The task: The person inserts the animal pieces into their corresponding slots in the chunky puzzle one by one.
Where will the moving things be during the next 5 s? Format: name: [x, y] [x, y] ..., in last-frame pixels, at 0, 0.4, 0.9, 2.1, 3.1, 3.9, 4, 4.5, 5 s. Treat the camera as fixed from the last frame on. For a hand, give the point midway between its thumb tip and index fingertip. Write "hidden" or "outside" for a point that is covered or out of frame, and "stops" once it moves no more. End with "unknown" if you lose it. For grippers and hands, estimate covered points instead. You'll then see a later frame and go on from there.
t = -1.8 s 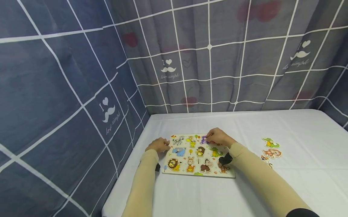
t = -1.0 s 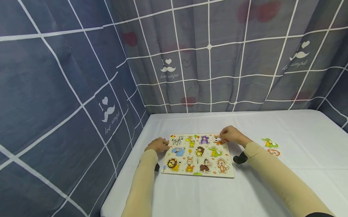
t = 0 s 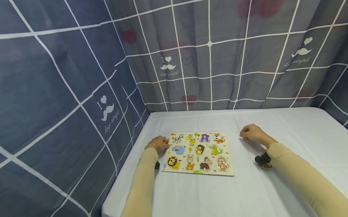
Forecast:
green crocodile puzzle piece: [270, 142] [270, 142] [270, 142] hidden [270, 142] [265, 142] [264, 142] [259, 143] [256, 143]
right hand: [240, 136] [247, 135] [257, 137] unknown

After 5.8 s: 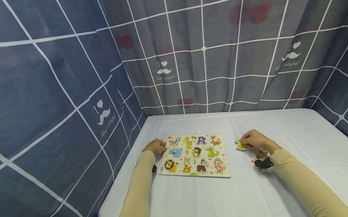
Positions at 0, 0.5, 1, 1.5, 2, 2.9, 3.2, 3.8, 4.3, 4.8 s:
green crocodile puzzle piece: [242, 145] [237, 147] [233, 147] [228, 147] [224, 148] [217, 151] [215, 152] [213, 153] stops
right hand: [240, 145] [235, 146] [231, 146] [226, 146] [222, 148] [217, 150] [214, 151] [212, 153] stops

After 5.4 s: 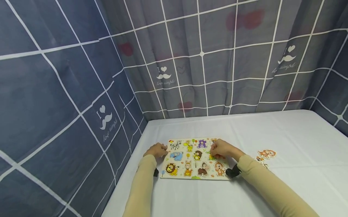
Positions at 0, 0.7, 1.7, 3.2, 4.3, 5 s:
right hand: [212, 157] [215, 156] [235, 156] [265, 152] unknown

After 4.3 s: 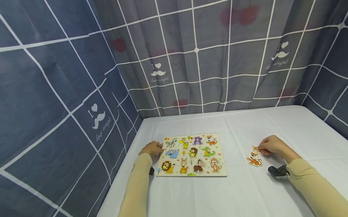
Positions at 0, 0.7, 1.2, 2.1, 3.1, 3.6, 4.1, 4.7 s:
orange monkey puzzle piece: hidden [260, 150] [257, 150] [252, 148] [243, 144] [238, 143] [233, 142] [228, 142]

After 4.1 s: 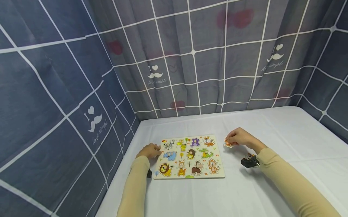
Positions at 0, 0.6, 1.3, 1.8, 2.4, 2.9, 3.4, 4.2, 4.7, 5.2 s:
orange monkey puzzle piece: [231, 143] [225, 143] [217, 142] [212, 143] [209, 143] [209, 143] [209, 143] [210, 152] [212, 160] [213, 167]
right hand: [227, 142] [221, 142] [213, 141] [210, 142] [206, 142] [205, 142] [205, 142] [207, 153] [210, 161] [211, 167]

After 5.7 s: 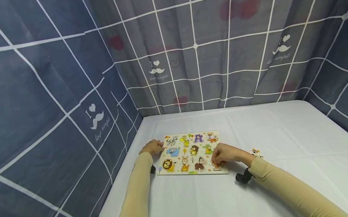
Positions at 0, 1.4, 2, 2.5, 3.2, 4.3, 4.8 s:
orange tiger puzzle piece: [256, 154] [256, 154] [256, 154] [256, 154] [259, 158] [252, 155] [246, 152]
right hand: [215, 165] [224, 158] [238, 155] [250, 155] [254, 158] [247, 155] [241, 152]

